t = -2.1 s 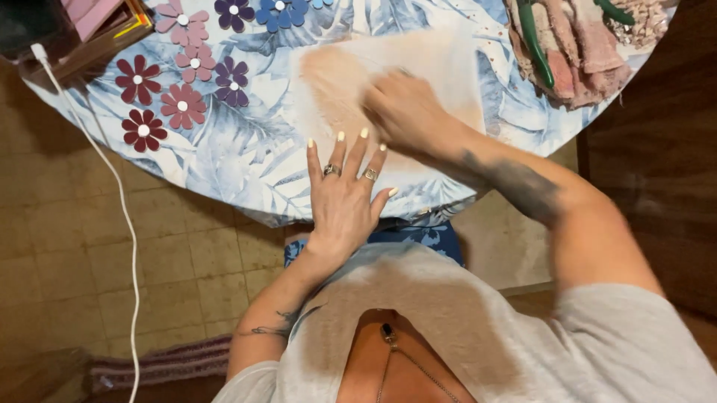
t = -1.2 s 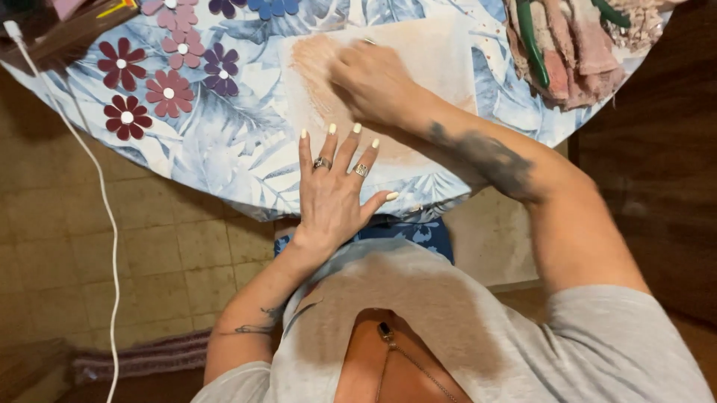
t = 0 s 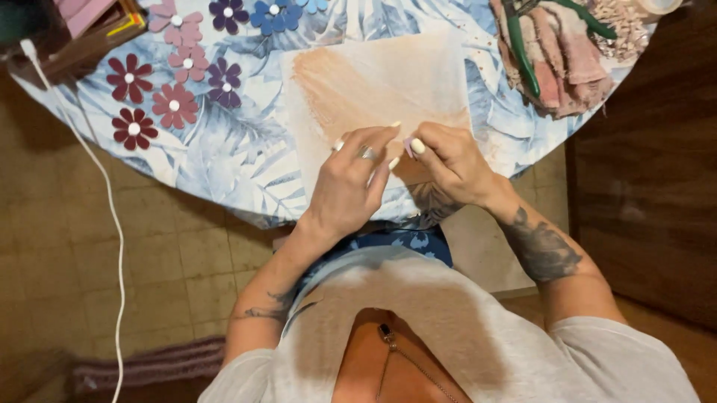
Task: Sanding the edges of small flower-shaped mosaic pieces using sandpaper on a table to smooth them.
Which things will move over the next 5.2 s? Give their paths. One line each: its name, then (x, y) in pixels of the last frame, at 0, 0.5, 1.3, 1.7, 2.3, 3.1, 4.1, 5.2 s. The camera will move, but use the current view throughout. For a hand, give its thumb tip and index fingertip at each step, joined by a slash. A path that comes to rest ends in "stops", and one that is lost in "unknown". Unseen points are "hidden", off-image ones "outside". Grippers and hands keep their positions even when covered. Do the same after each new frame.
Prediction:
small mauve petal-shaped mosaic piece: (409, 148) (394, 136) (391, 153) (391, 146) (384, 154) hidden hidden (422, 140)
left hand: (387, 158)/(396, 130) (394, 137)/(380, 132) (357, 168)/(381, 150) (364, 162)/(387, 136) (389, 159)/(384, 139) (393, 217)/(385, 167) (390, 222)/(383, 168) (393, 190)/(381, 146)
right hand: (413, 145)/(414, 157) (418, 127)/(403, 131) (397, 146)/(393, 138) (394, 149)/(393, 137) (396, 146)/(388, 163) (338, 98)/(353, 111) (367, 128)/(375, 123) (428, 142)/(432, 149)

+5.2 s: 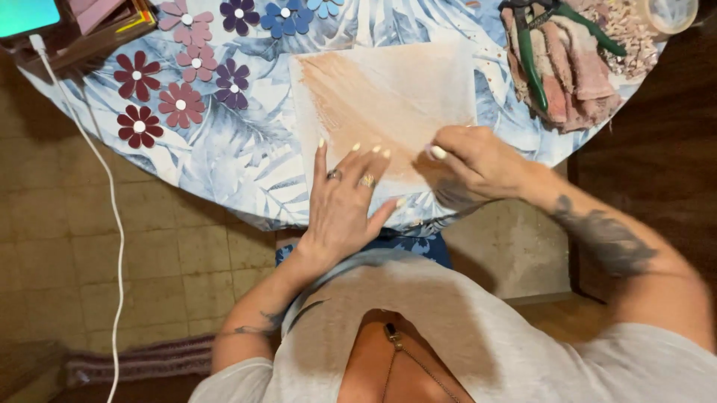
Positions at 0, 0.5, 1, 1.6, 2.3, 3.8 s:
small mauve petal-shaped mosaic piece: (429, 151) (407, 156) hidden hidden (396, 152) hidden
left hand: (398, 200)/(388, 156) (396, 174)/(397, 141) (399, 190)/(397, 156) (392, 225)/(388, 181) (400, 180)/(390, 150) (395, 232)/(393, 189)
right hand: (435, 153)/(439, 160) (410, 156)/(416, 170) (424, 171)/(434, 170) (333, 86)/(342, 95) (400, 155)/(401, 170) (420, 182)/(429, 179)

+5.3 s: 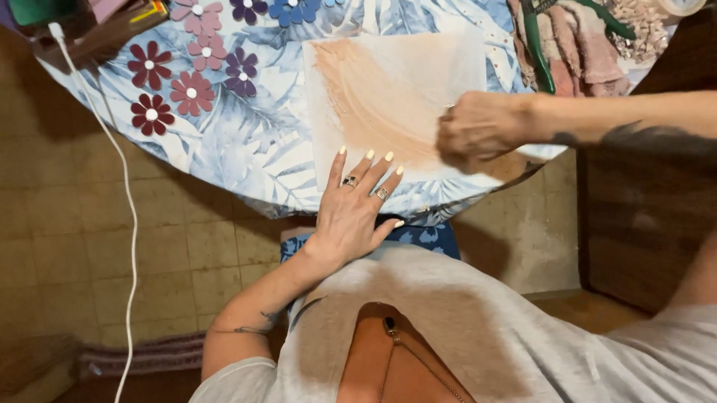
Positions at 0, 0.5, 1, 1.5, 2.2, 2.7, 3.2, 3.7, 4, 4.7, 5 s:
small mauve petal-shaped mosaic piece: hidden (416, 136) (419, 143) hidden hidden hidden hidden (402, 134) stops
left hand: (399, 222)/(401, 173) (398, 173)/(392, 142) (411, 153)/(415, 139) (405, 201)/(399, 161) (406, 214)/(398, 160) (406, 216)/(397, 161) (398, 174)/(387, 135) (398, 149)/(399, 125) (406, 156)/(402, 131) (394, 198)/(385, 154) (401, 202)/(386, 157)
right hand: (472, 156)/(467, 150) (421, 130)/(420, 147) (426, 132)/(427, 145) (436, 159)/(445, 159) (456, 158)/(463, 157) (380, 132)/(390, 129) (412, 125)/(419, 138) (402, 132)/(402, 154) (410, 136)/(410, 154) (338, 76)/(364, 86) (477, 142)/(479, 144)

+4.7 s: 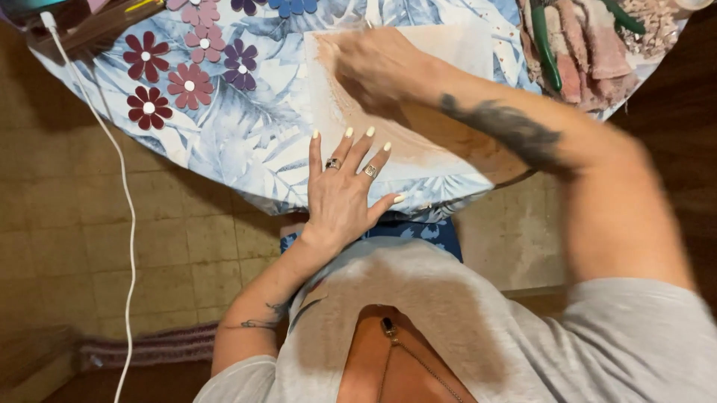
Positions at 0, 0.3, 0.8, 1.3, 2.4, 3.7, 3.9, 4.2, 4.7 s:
left hand: (395, 195)/(387, 149) (402, 199)/(388, 153) (408, 135)/(407, 120) (393, 118)/(406, 144) (390, 186)/(384, 154) (383, 167)/(389, 138) (391, 179)/(389, 150) (391, 176)/(388, 149) (401, 156)/(411, 131)
right hand: (339, 69)/(366, 80) (481, 138)/(483, 139) (408, 135)/(393, 137) (405, 146)/(393, 153) (470, 141)/(470, 136) (419, 94)/(424, 107) (384, 39)/(399, 42) (444, 160)/(446, 152) (410, 143)/(409, 158)

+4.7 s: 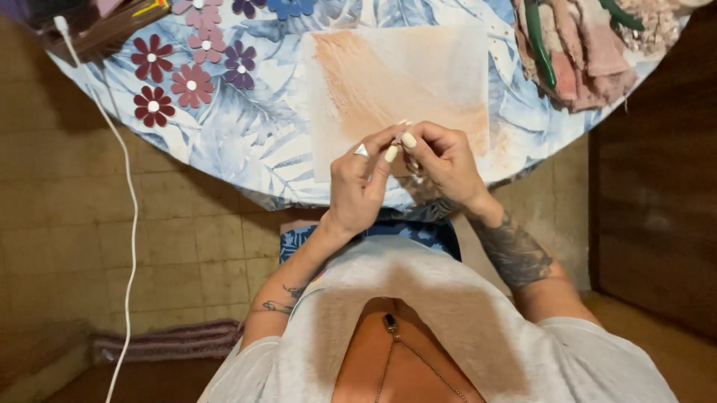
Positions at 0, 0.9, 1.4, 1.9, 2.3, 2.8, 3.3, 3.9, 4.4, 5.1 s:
small mauve petal-shaped mosaic piece: (400, 137) (391, 150) (393, 151) (397, 138) (393, 141) (398, 142) (392, 146) (386, 149) (384, 153) (385, 155)
left hand: (392, 150)/(402, 126) (392, 131)/(400, 139) (386, 135)/(395, 142) (394, 159)/(389, 134) (390, 155)/(385, 134) (393, 171)/(393, 123) (387, 169)/(391, 125) (382, 176)/(384, 134) (381, 175)/(384, 135) (382, 168)/(384, 138)
right hand: (402, 138)/(401, 153) (396, 141)/(396, 159) (400, 137)/(393, 161) (408, 131)/(399, 158) (397, 144)/(391, 168) (391, 142)/(392, 166) (398, 153)/(394, 168) (383, 150)/(387, 177) (389, 155)/(396, 186) (389, 156)/(397, 188)

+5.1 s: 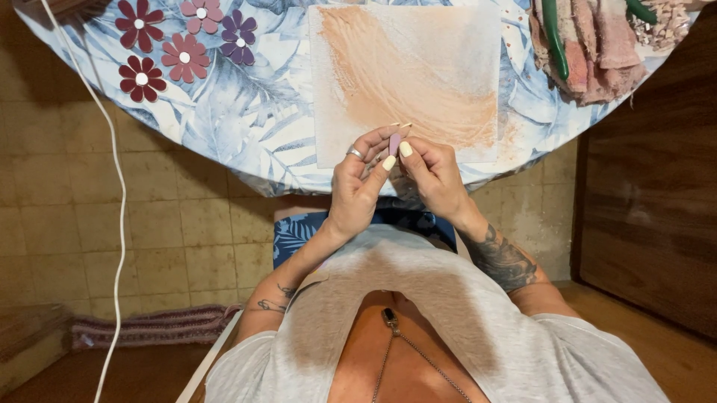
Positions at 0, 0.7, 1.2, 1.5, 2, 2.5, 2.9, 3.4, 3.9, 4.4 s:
small mauve petal-shaped mosaic piece: (394, 143) (322, 50) hidden hidden hidden hidden hidden hidden hidden hidden
left hand: (390, 157)/(394, 125) (309, 131)/(310, 99) (254, 104)/(266, 85) (251, 102)/(265, 83) (252, 104)/(279, 91) (252, 107)/(276, 89) (254, 105)/(278, 88) (260, 104)/(284, 97) (263, 97)/(252, 71) (369, 99)/(361, 66)
right hand: (399, 145)/(405, 179) (322, 60)/(333, 69) outside outside outside outside outside outside outside (368, 74)/(372, 20)

